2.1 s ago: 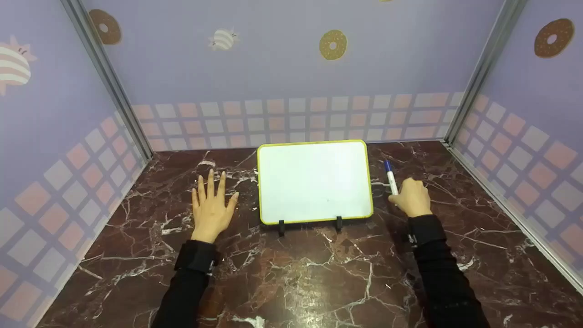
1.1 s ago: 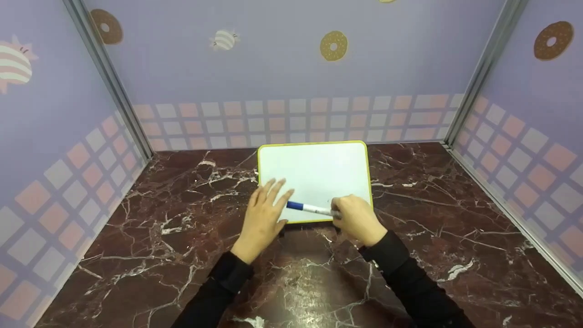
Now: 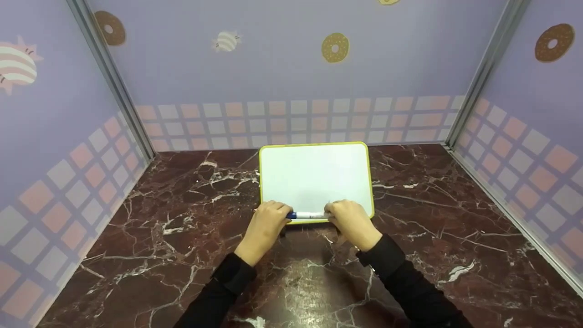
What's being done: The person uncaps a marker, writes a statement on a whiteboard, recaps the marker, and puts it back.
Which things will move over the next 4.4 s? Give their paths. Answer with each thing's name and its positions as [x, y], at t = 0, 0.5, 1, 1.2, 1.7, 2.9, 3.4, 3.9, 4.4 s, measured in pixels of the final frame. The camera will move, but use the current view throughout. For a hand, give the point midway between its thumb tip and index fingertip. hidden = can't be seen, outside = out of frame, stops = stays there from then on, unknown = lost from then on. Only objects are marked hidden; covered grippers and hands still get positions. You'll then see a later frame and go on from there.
white whiteboard marker with blue end: [312, 215] [314, 212] [323, 204] [324, 203] [323, 203] [322, 205] [320, 207] [311, 221] [312, 214]
blue marker cap: [290, 215] [291, 214] [270, 200] [254, 196] [228, 208] hidden hidden [222, 230] [222, 230]
left hand: [288, 213] [288, 211] [269, 197] [254, 192] [224, 205] [223, 220] [259, 193] [300, 218] [297, 216]
right hand: [325, 212] [325, 209] [335, 202] [336, 201] [336, 202] [334, 204] [332, 205] [318, 216] [312, 206]

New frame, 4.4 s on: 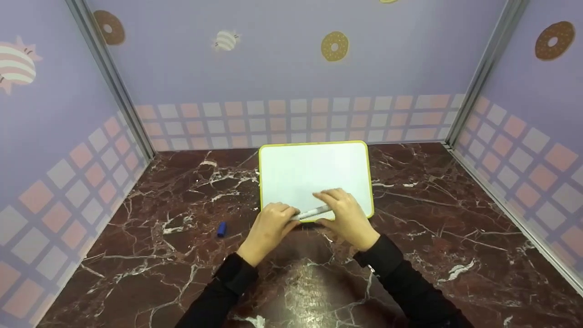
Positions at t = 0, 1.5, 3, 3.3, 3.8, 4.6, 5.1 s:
white whiteboard marker with blue end: [312, 213] [319, 196] [292, 181] [290, 189] [291, 185] [296, 180] [300, 186]
left hand: [296, 215] [265, 175] [259, 188] stops
right hand: [312, 205] [312, 189] [281, 176] [281, 184] [282, 179] [287, 174] [291, 180]

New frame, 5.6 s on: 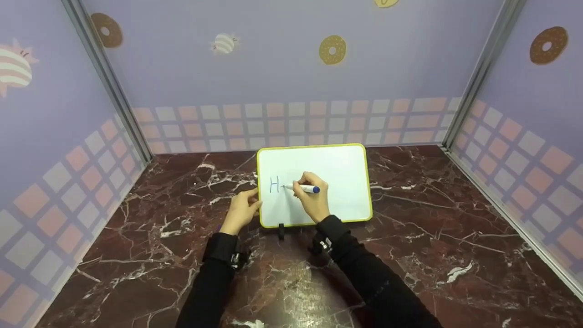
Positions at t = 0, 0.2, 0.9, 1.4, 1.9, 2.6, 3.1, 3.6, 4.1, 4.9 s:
white whiteboard marker with blue end: [301, 188] [302, 186] [305, 189] [307, 181] [308, 190] [313, 180] [314, 186] [320, 189] [320, 186] [328, 184]
right hand: [294, 182] [294, 180] [297, 183] [297, 174] [301, 184] [305, 173] [306, 181] [311, 182] [313, 180] [323, 178]

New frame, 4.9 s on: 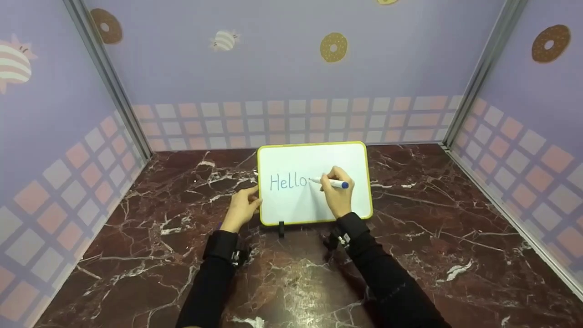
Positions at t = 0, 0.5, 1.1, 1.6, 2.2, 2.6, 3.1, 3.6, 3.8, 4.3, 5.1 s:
white whiteboard marker with blue end: [329, 182] [335, 181] [338, 184] [339, 183] [342, 179] [341, 178] [346, 180] [349, 183] [347, 182] [352, 180] [357, 182]
right hand: [323, 176] [328, 175] [333, 178] [334, 177] [335, 173] [336, 172] [340, 174] [345, 177] [342, 176] [347, 174] [352, 176]

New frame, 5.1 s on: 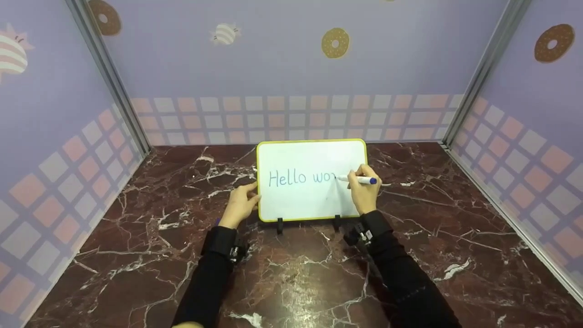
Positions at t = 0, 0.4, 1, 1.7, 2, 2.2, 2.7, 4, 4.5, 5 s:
white whiteboard marker with blue end: [356, 179] [356, 178] [361, 176] [360, 174] [362, 179] [365, 180] [370, 179] [369, 172] [369, 175] [371, 183]
right hand: [352, 173] [352, 172] [357, 170] [354, 168] [358, 173] [361, 174] [366, 172] [363, 165] [364, 168] [366, 176]

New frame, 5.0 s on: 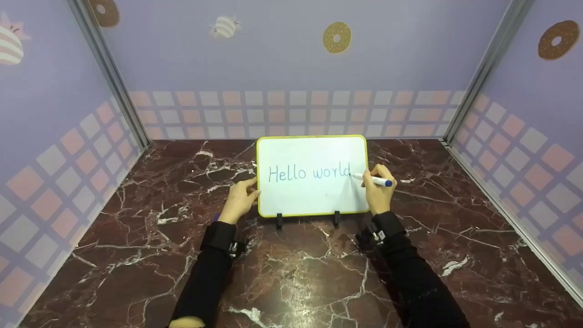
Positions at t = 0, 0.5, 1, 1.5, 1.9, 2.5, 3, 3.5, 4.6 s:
white whiteboard marker with blue end: [372, 179] [378, 176] [375, 169] [376, 176] [380, 177] [377, 179] [403, 170] [415, 172] [414, 173]
left hand: [257, 180] [256, 180] [256, 180] [256, 180] [256, 180] [256, 180] [256, 180] [256, 181] [214, 209]
right hand: [366, 172] [372, 169] [369, 161] [372, 169] [376, 172] [374, 172] [395, 162] [411, 164] [408, 165]

